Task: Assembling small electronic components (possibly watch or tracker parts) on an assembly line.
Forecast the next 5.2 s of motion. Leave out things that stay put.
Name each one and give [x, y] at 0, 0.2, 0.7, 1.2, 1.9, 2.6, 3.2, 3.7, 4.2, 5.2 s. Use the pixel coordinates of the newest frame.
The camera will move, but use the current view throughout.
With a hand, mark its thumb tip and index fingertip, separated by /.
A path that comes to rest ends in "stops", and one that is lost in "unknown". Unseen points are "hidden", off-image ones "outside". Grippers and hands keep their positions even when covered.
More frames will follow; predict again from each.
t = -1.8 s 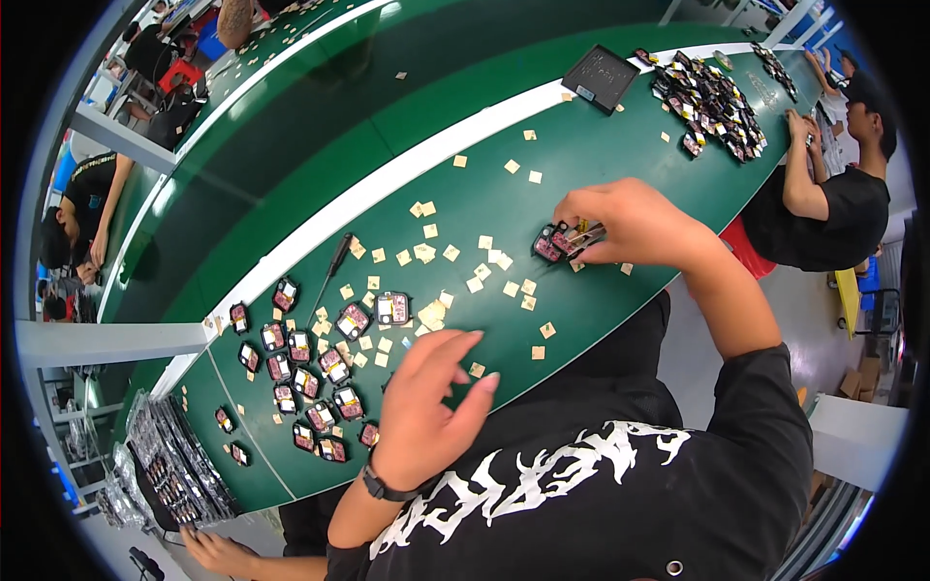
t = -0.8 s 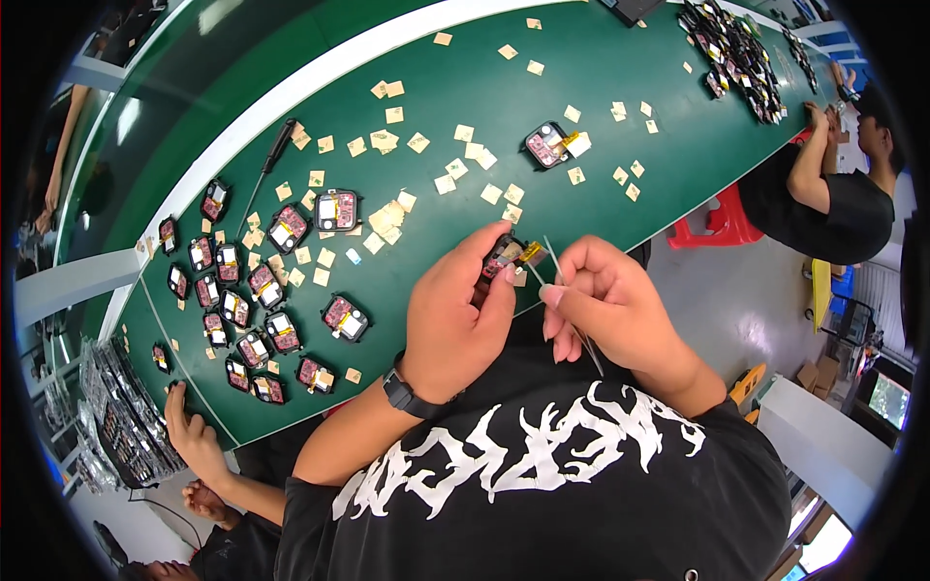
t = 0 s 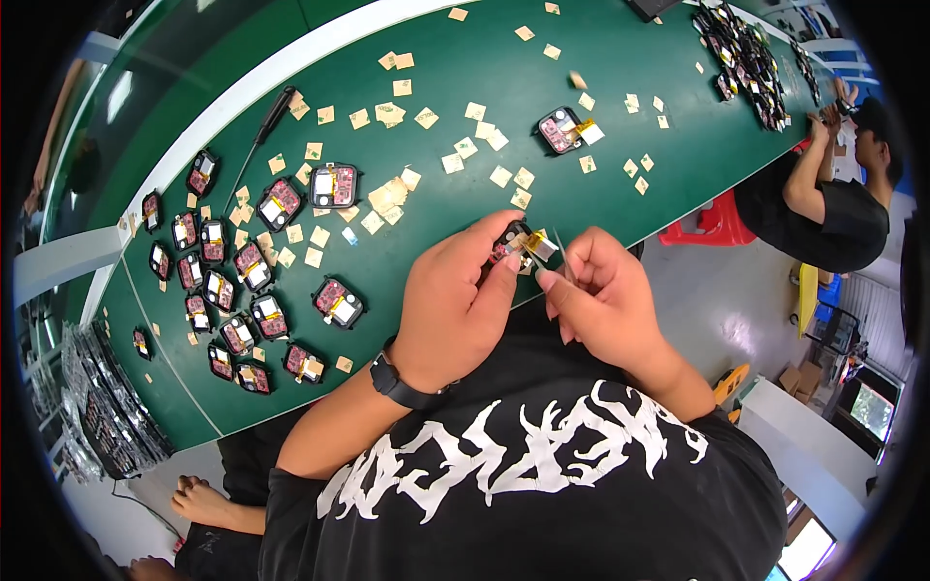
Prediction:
black watch case with circuit board: [514, 245] [509, 243] [513, 256] [513, 245] [519, 240] [515, 235] [512, 246] [514, 247] [507, 248] [499, 270]
metal tweezers: [559, 267] [564, 272] [572, 280] [596, 244] [579, 256] [578, 237] [583, 235] [587, 235] [575, 221] [638, 130]
tan square of adhesive backing paper: [520, 243] [527, 255] [545, 287] [592, 231] [548, 236] [560, 216] [567, 213] [575, 216] [565, 192] hidden
left hand: [509, 265]/[516, 226] [509, 263]/[515, 221] [484, 284]/[520, 221] [506, 266]/[513, 223] [506, 259]/[518, 216] [506, 261]/[515, 207] [519, 268]/[512, 215] [519, 266]/[515, 216] [517, 273]/[512, 211] [505, 277]/[518, 246]
right hand: [546, 277]/[571, 279] [551, 278]/[577, 277] [563, 278]/[549, 243] [548, 263]/[549, 252] [532, 259]/[529, 243] [532, 245]/[527, 232] [534, 248]/[530, 238] [534, 249]/[531, 243] [523, 246]/[521, 239] [589, 163]/[627, 106]

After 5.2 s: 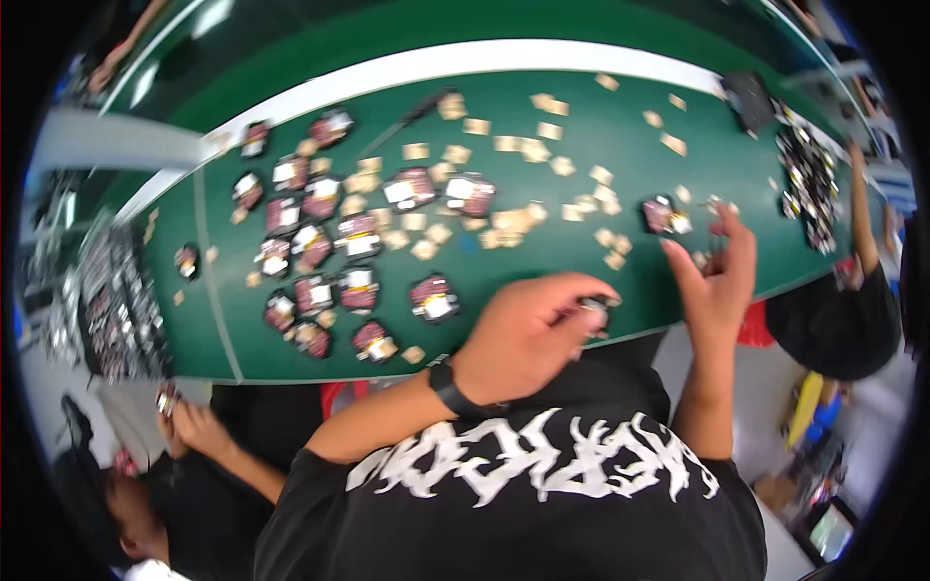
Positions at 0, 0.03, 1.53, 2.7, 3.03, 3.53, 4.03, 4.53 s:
black watch case with circuit board: [593, 314] [596, 318] [278, 334] [235, 261] stops
black watch case with circuit board: [660, 215] [660, 215] [676, 202] [537, 303] [538, 301] [546, 301] [537, 305] [539, 308]
metal tweezers: [718, 232] [718, 236] hidden [615, 294] [577, 330] [573, 319] [565, 331] [589, 339]
left hand: [593, 321]/[609, 299] [590, 323]/[608, 297] [273, 364]/[267, 289] [539, 322]/[549, 272] [534, 316]/[543, 281] [538, 319]/[547, 279] [535, 319]/[542, 286] [540, 321]/[550, 285]
right hand: [672, 247]/[716, 209] [671, 244]/[717, 205] [676, 219]/[695, 194] [622, 325]/[629, 297] [571, 345]/[571, 357] [566, 333]/[570, 353] [561, 344]/[569, 349] [574, 333]/[574, 312]

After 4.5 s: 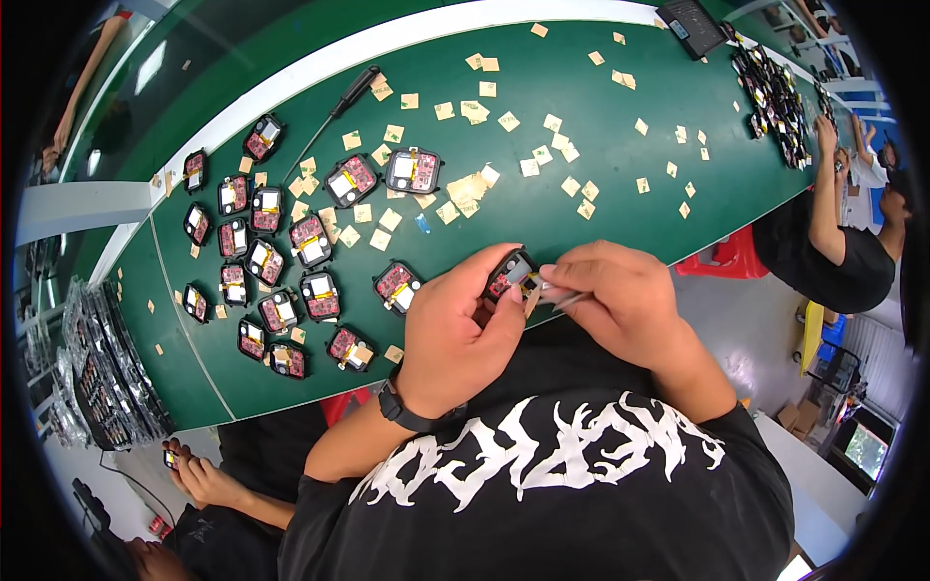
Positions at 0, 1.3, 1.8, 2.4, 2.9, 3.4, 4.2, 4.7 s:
black watch case with circuit board: [510, 277] [513, 276] [517, 275] [506, 279] [305, 282] [190, 324] [178, 344] hidden
black watch case with circuit board: hidden hidden [763, 128] [763, 128] hidden hidden [552, 258] [544, 285]
metal tweezers: [573, 299] [574, 245] [560, 240] hidden hidden hidden [601, 249] [619, 261]
left hand: [515, 292]/[518, 252] [513, 294]/[525, 258] [510, 293]/[522, 258] [492, 286]/[498, 264] [320, 299]/[311, 268] [196, 324]/[186, 320] [557, 268]/[559, 226] [562, 289]/[559, 259]
right hand: [555, 297]/[549, 274] [530, 269]/[551, 251] [516, 274]/[543, 260] [756, 165]/[756, 177] [739, 113]/[769, 117] [751, 132]/[768, 128] [576, 285]/[596, 232] [600, 262]/[633, 289]

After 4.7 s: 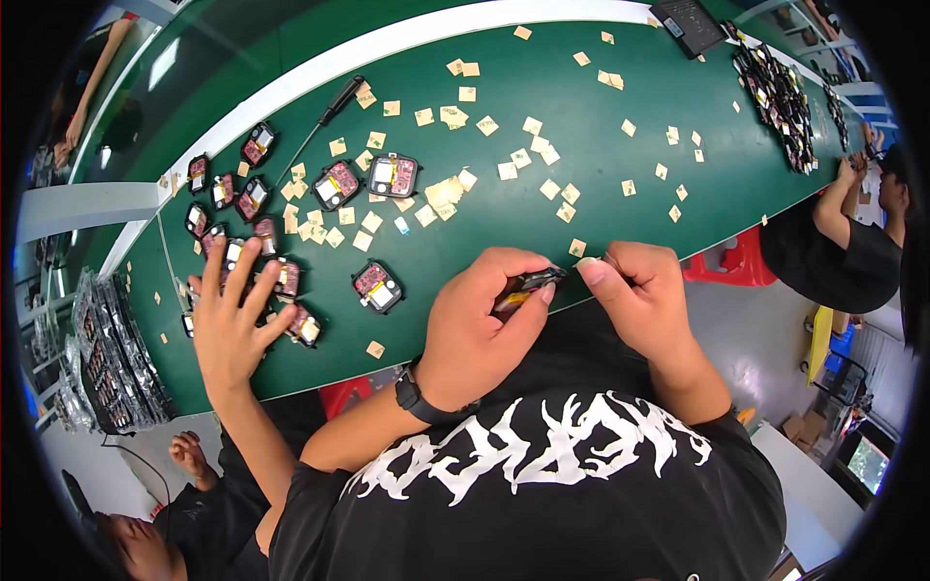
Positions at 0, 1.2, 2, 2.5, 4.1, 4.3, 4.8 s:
black watch case with circuit board: [526, 288] [524, 262] [533, 261] [542, 266] [538, 285] [505, 271] [495, 258]
metal tweezers: [599, 264] [566, 267] [571, 271] [588, 264] [581, 231] [563, 244] hidden
left hand: [538, 292]/[535, 262] [529, 280]/[528, 245] [535, 275]/[542, 245] [527, 276]/[551, 232] [529, 306]/[552, 246] [509, 277]/[514, 226] [503, 262]/[504, 221]
right hand: [577, 265]/[614, 293] [558, 274]/[571, 282] [559, 285]/[572, 292] [550, 277]/[549, 237] [540, 288]/[576, 256] [537, 280]/[554, 251] [766, 144]/[777, 137]

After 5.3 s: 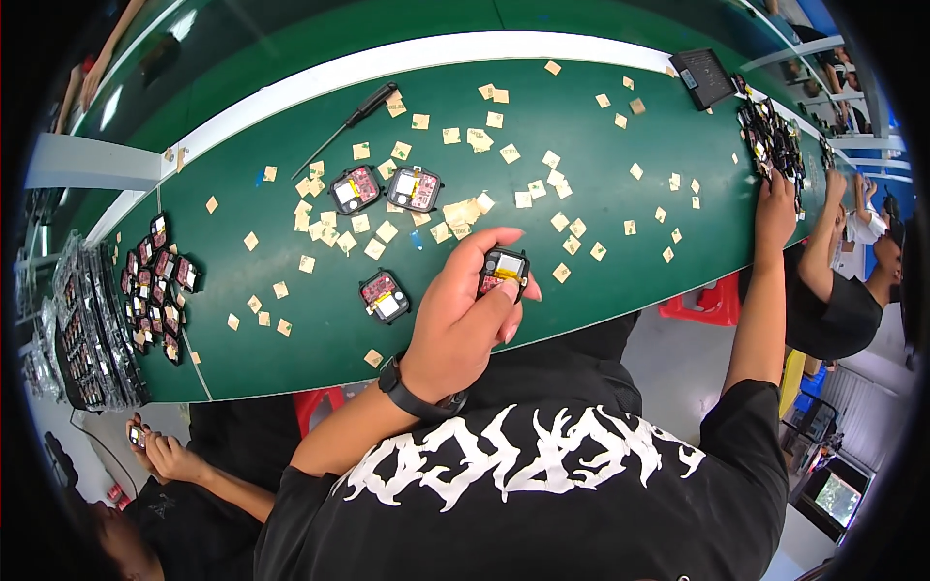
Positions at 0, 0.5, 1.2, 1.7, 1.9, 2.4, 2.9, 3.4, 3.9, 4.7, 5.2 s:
black watch case with circuit board: [504, 273] [498, 280] [479, 290] [214, 271] [217, 262] stops
black watch case with circuit board: hidden hidden hidden hidden hidden [581, 256] [509, 275] [516, 281] [526, 280] [535, 291] [531, 292]
metal tweezers: hidden hidden hidden hidden hidden [609, 331] [569, 289] [559, 332] [562, 325] [590, 310] [601, 303]
left hand: [508, 288]/[515, 236] [496, 266]/[514, 256] [483, 309]/[479, 243] [223, 272]/[195, 240] [224, 262]/[197, 234] [435, 284]/[430, 216] [514, 289]/[518, 243] [519, 298]/[526, 259] [521, 294]/[534, 258] [527, 302]/[541, 267] [525, 301]/[537, 270]
right hand: [767, 180]/[774, 169] [768, 181]/[773, 171] [767, 178]/[772, 171] [768, 181]/[774, 170] [767, 187]/[772, 174] [611, 277]/[606, 261] [567, 313]/[556, 301] [545, 315]/[550, 310] [551, 310]/[572, 308] [570, 308]/[563, 277] [558, 309]/[566, 297]

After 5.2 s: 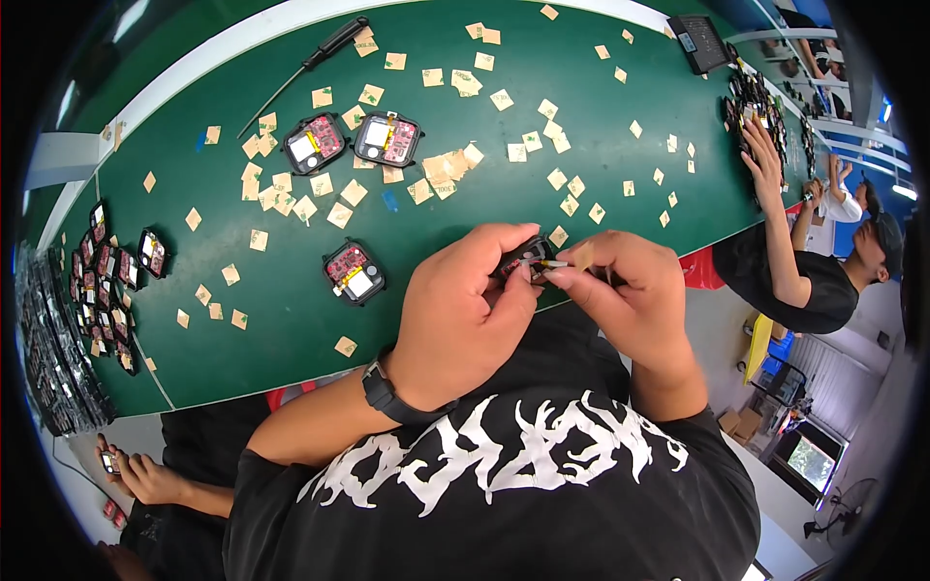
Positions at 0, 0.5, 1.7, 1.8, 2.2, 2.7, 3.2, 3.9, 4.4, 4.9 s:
black watch case with circuit board: [526, 260] [529, 257] [529, 257] [530, 257] [519, 267] [519, 261] [519, 267] [510, 269] [514, 267] [518, 269]
black watch case with circuit board: hidden hidden hidden hidden hidden hidden hidden [688, 196] [607, 221] [607, 221]
metal tweezers: [606, 273] [599, 267] [577, 231] [580, 232] hidden hidden hidden [691, 260] [634, 286] [618, 318]
left hand: [518, 271]/[531, 235] [515, 270]/[533, 229] [510, 270]/[527, 227] [512, 271]/[528, 227] [519, 278]/[523, 233] [507, 280]/[523, 221] [499, 292]/[530, 226] [500, 280]/[520, 228] stops
right hand: [557, 280]/[566, 266] [549, 269]/[552, 252] [529, 260]/[553, 242] [529, 259]/[552, 241] [668, 202]/[661, 201] [745, 185]/[756, 174] [749, 174]/[755, 169] [699, 228]/[710, 220] [619, 280]/[632, 255] [598, 327]/[623, 309]

